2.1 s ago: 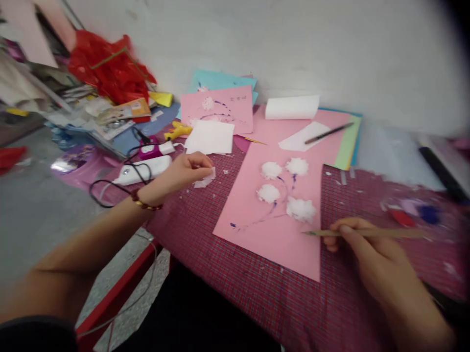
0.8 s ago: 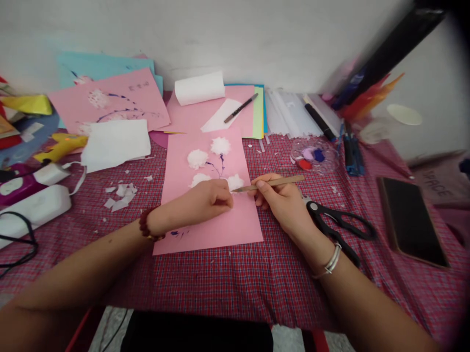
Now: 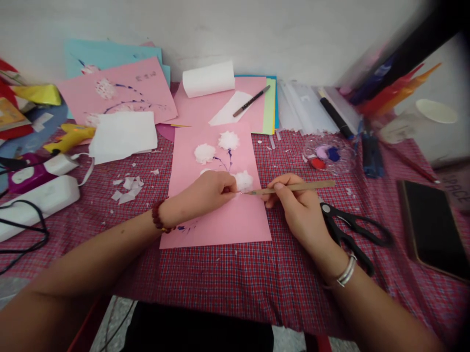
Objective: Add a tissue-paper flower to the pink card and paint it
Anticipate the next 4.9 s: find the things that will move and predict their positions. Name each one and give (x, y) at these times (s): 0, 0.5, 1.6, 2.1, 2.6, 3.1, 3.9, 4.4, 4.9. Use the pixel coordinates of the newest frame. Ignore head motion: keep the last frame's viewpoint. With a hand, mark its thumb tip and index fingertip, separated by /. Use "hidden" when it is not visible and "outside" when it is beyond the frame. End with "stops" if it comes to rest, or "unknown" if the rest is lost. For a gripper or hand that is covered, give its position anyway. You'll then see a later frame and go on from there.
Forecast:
wooden paintbrush: (289, 188) (279, 194) (289, 188) (284, 193) (279, 198) (283, 197) (275, 187) (276, 185) (283, 193)
small white tissue piece: hidden hidden hidden hidden hidden (107, 191) (227, 194) (237, 193) (236, 193)
left hand: (232, 193)/(233, 199) (232, 188)/(236, 194) (185, 157)/(189, 157) (112, 209)/(120, 202) (106, 202)/(112, 201) (103, 193)/(109, 196) (220, 190)/(223, 194) (229, 195)/(234, 197) (227, 192)/(232, 193)
right hand: (274, 182)/(271, 189) (263, 189)/(258, 195) (278, 184)/(273, 189) unknown

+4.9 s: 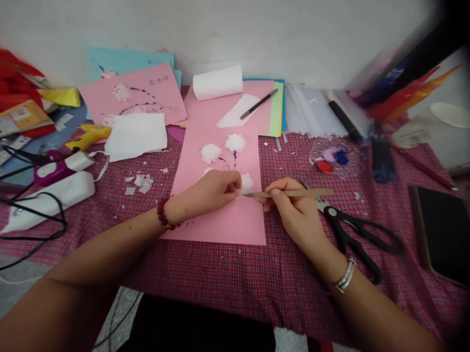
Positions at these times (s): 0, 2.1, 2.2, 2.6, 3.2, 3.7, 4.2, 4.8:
wooden paintbrush: (288, 194) hidden hidden (296, 191) (289, 184) (297, 189) (290, 191) (312, 193)
small white tissue piece: hidden hidden hidden (213, 180) (241, 193) (250, 190) hidden hidden
left hand: (233, 192)/(237, 193) (135, 182)/(143, 184) (133, 179)/(137, 183) (202, 185)/(205, 184) (236, 195)/(236, 200) (246, 190)/(245, 189) (235, 181)/(238, 183) (229, 212)/(233, 203)

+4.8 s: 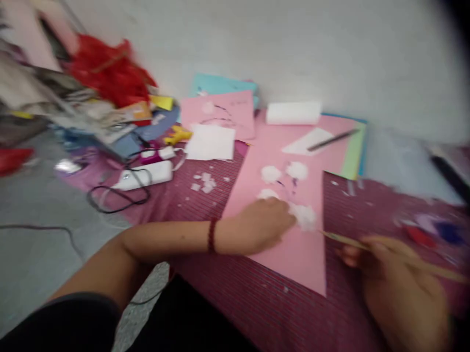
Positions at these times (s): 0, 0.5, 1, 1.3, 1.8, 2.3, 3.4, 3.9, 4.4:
wooden paintbrush: (393, 256) (376, 249) (360, 242) (359, 243) (364, 236) (365, 240) (369, 248) (372, 250) (365, 250)
small white tissue piece: hidden hidden (207, 164) (282, 201) (297, 220) (302, 223) (298, 220) (295, 219) hidden
left hand: (278, 238)/(284, 230) (191, 178)/(203, 177) (209, 166)/(207, 171) (279, 200)/(270, 208) (293, 219)/(282, 225) (296, 219)/(285, 224) (294, 212)/(284, 219) (287, 211)/(280, 216) (290, 215)/(283, 218)

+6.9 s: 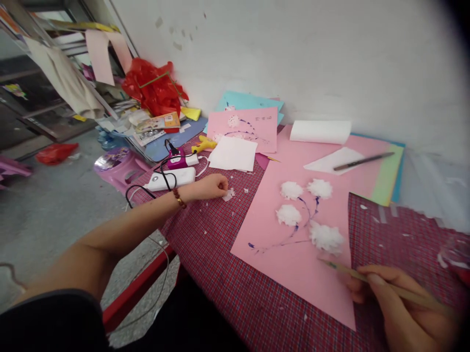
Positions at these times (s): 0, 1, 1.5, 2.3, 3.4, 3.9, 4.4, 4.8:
wooden paintbrush: (388, 286) (404, 290) (399, 277) (413, 294) (400, 279) (397, 284) (396, 285) (401, 281)
small white tissue piece: (228, 194) (278, 224) (320, 249) (328, 250) (322, 242) (356, 261) (345, 252) (322, 214)
right hand: (367, 276)/(359, 276) (374, 267)/(368, 274) (374, 257)/(367, 259) (380, 271)/(376, 276) (375, 259)/(367, 264) (370, 273)/(365, 272) (377, 272)/(369, 265) (378, 263)/(352, 261)

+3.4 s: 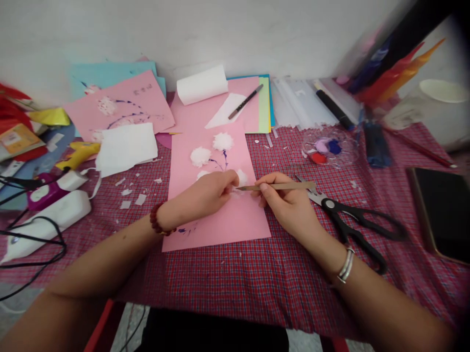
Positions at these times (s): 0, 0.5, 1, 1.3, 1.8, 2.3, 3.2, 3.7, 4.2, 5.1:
wooden paintbrush: (276, 187) (270, 193) (271, 194) (276, 189) (273, 184) (282, 191) (263, 213) (288, 192) (282, 189) (272, 185)
small white tissue piece: (236, 190) (245, 194) (239, 191) (214, 170) (233, 193) (239, 189) (232, 189) hidden hidden hidden
left hand: (228, 193)/(235, 192) (240, 197)/(250, 193) (231, 189)/(228, 194) (214, 171)/(208, 173) (227, 197)/(230, 200) (228, 190)/(233, 190) (227, 179)/(232, 184) (118, 150)/(123, 155) (140, 202)/(147, 205) (225, 190)/(225, 193)
right hand: (261, 183)/(259, 189) (255, 197)/(254, 198) (260, 193)/(256, 190) (260, 185)/(252, 193) (257, 183)/(252, 183) (264, 188)/(259, 192) (252, 208)/(242, 207) (269, 193)/(261, 196) unknown

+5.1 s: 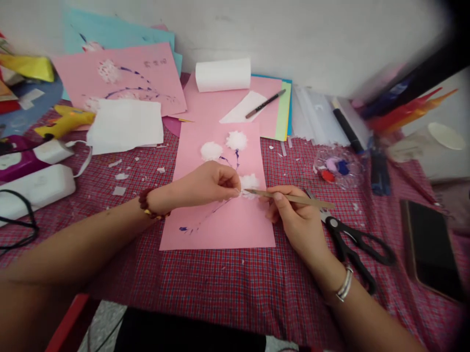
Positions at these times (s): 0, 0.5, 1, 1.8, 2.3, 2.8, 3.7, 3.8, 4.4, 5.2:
wooden paintbrush: (289, 198) (289, 199) (297, 200) (288, 207) (282, 210) (293, 205) (292, 209) (285, 206) (290, 201) (288, 197)
small white tissue piece: hidden hidden hidden hidden hidden hidden (238, 183) (237, 184) (239, 191) (247, 192)
left hand: (238, 194)/(237, 197) (235, 195)/(239, 197) (237, 190)/(240, 194) (237, 197)/(246, 190) (236, 200)/(246, 189) (91, 202)/(98, 205) (233, 181)/(228, 184) (234, 184)/(228, 186) (234, 188)/(233, 193) (240, 190)/(244, 196)
right hand: (274, 192)/(269, 192) (275, 193)/(270, 198) (280, 193)/(274, 196) (270, 200)/(262, 201) (267, 202)/(259, 202) (281, 200)/(275, 203) (274, 201)/(269, 203) (269, 201)/(262, 203) (272, 194)/(267, 198) (271, 192)/(266, 192)

